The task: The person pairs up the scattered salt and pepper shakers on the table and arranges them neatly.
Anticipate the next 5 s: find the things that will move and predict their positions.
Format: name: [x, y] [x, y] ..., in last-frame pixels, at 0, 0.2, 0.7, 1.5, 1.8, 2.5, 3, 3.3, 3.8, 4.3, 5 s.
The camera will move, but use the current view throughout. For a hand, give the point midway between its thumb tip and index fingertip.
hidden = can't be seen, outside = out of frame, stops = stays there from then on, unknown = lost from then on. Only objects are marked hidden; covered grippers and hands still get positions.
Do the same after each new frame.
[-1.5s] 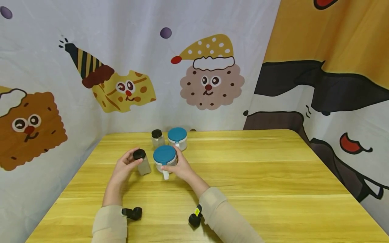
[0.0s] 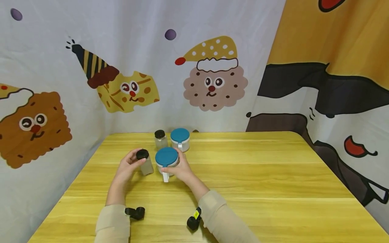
glass spice shaker with black cap: [145, 163] [145, 163] [145, 163] [145, 163] [145, 163] [146, 161] [148, 161] [149, 161] [152, 160] [155, 159] [159, 158]
white seasoning pot with blue lid: [167, 161] [167, 162] [167, 163] [169, 164] [170, 164] [171, 162] [174, 161] [175, 160] [178, 158] [180, 156] [185, 154]
left hand: [144, 154] [144, 154] [144, 154] [144, 154] [144, 154] [144, 153] [146, 152] [148, 152] [152, 152] [154, 150] [159, 150]
right hand: [168, 157] [168, 157] [168, 158] [170, 160] [171, 160] [173, 159] [175, 157] [177, 156] [180, 153] [182, 152] [186, 150]

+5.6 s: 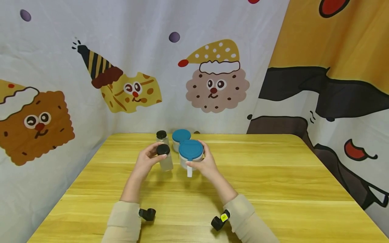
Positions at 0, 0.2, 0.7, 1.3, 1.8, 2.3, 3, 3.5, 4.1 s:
glass spice shaker with black cap: [165, 158] [166, 157] [170, 158] [175, 159] [179, 161] [183, 162] [187, 163] [194, 163] [200, 163]
white seasoning pot with blue lid: [191, 155] [193, 155] [196, 155] [202, 156] [207, 156] [211, 158] [216, 160] [223, 162] [233, 163]
left hand: [165, 150] [166, 149] [171, 150] [177, 152] [181, 153] [186, 154] [189, 155] [196, 156] [202, 156]
right hand: [193, 151] [195, 150] [198, 151] [204, 152] [209, 152] [214, 153] [219, 157] [226, 158] [236, 160]

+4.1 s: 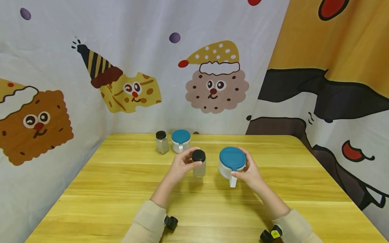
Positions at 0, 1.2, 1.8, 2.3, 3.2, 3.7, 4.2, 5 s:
glass spice shaker with black cap: [199, 163] [213, 163] [219, 164] [224, 164] [234, 167] [238, 168] [241, 169] [245, 171]
white seasoning pot with blue lid: [232, 163] [245, 167] [252, 169] [257, 170] [264, 170] [266, 170] [270, 171] [272, 172]
left hand: [202, 156] [217, 157] [223, 157] [229, 158] [239, 160] [243, 162] [247, 162] [251, 164]
right hand: [236, 160] [248, 163] [256, 165] [261, 166] [268, 167] [271, 167] [274, 166] [277, 167]

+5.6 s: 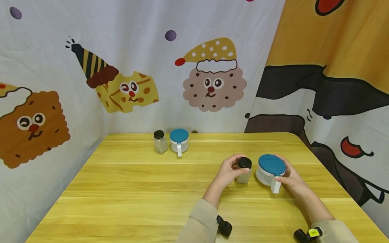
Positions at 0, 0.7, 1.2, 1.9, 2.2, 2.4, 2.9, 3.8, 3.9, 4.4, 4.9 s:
left hand: [250, 163] [252, 162] [252, 161] [252, 161] [252, 161] [252, 161] [252, 161] [248, 158] [248, 157] [248, 156] [246, 154]
right hand: [275, 165] [275, 165] [275, 165] [275, 166] [275, 166] [275, 166] [275, 165] [277, 160] [278, 160] [280, 158] [282, 156]

